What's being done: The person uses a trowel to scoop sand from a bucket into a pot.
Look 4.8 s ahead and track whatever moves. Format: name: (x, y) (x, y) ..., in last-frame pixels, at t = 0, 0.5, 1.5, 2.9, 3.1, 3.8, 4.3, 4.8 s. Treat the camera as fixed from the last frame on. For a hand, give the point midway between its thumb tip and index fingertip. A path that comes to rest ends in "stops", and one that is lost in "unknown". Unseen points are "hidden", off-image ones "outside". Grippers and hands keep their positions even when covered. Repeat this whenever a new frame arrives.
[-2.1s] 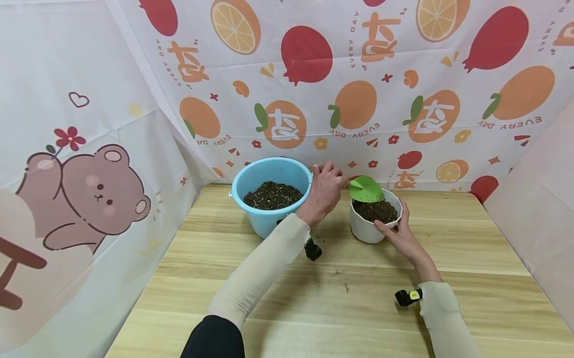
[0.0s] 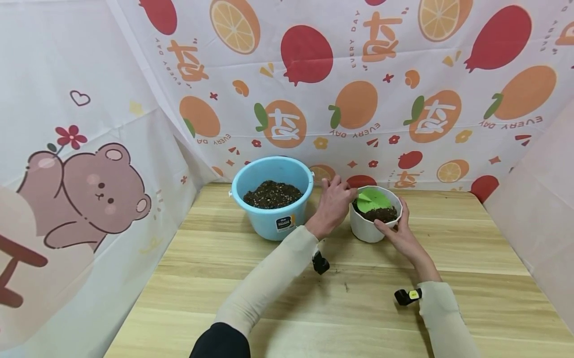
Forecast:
green leaf-shaped trowel: (365, 199) (364, 196) (362, 193) (363, 189) (363, 189) (361, 187) stops
left hand: (339, 193) (336, 191) (335, 187) (331, 185) (330, 184) (331, 182) (332, 181) (327, 176)

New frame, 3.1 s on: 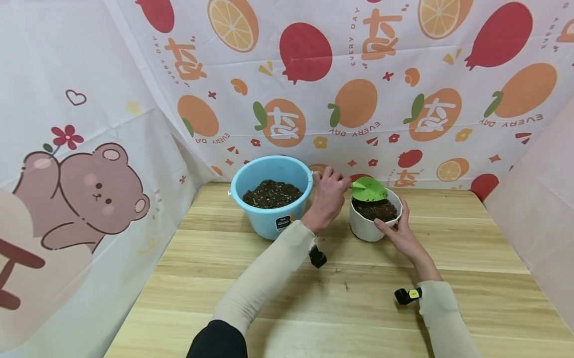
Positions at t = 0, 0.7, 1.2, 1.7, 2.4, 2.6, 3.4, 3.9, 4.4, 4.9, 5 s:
green leaf-shaped trowel: (362, 188) (361, 186) (361, 185) (361, 182) (353, 176) (349, 175) (334, 169) (312, 163) (295, 165) (275, 165) (272, 165)
left hand: (330, 184) (330, 181) (331, 180) (327, 175) (321, 173) (317, 173) (304, 169) (282, 164) (266, 165) (247, 166) (244, 167)

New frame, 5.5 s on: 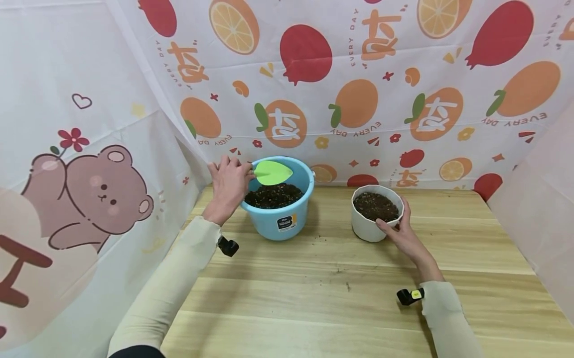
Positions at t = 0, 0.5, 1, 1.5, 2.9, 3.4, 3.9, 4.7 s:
green leaf-shaped trowel: (265, 173) (260, 176) (257, 178) (255, 178) (256, 188) (256, 187) (257, 188) (260, 191)
left hand: (239, 171) (235, 173) (228, 170) (226, 167) (230, 175) (231, 176) (232, 177) (236, 181)

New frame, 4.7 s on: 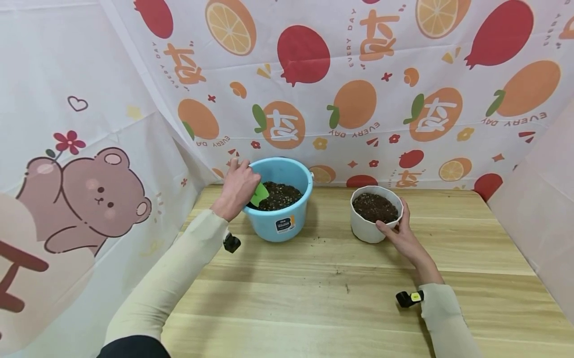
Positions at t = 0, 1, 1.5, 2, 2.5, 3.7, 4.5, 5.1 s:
green leaf-shaped trowel: (258, 192) (258, 193) (260, 193) (260, 194) (262, 195) (263, 195) (267, 193) (270, 191)
left hand: (234, 182) (232, 184) (236, 184) (234, 185) (235, 187) (239, 190) (243, 191) (246, 189)

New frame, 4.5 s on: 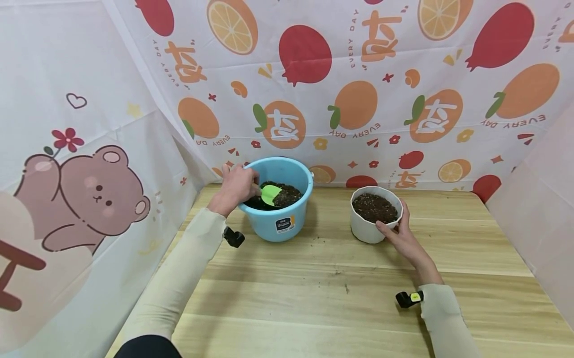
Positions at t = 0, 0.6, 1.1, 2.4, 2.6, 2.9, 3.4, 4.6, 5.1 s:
green leaf-shaped trowel: (267, 193) (270, 191) (270, 188) (269, 181) (268, 180) (269, 176) (271, 171) (298, 167) (311, 170)
left hand: (243, 191) (246, 189) (245, 186) (244, 179) (244, 177) (243, 174) (245, 169) (273, 164) (286, 167)

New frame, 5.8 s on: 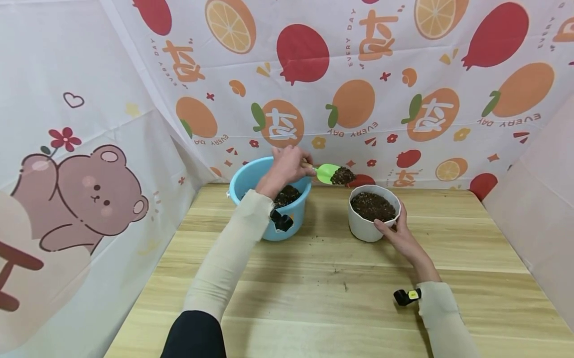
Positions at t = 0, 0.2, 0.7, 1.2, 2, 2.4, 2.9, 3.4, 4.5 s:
green leaf-shaped trowel: (324, 173) (329, 175) (339, 180) (345, 185) (353, 192) stops
left hand: (300, 170) (305, 172) (317, 178) (322, 182) (332, 189) stops

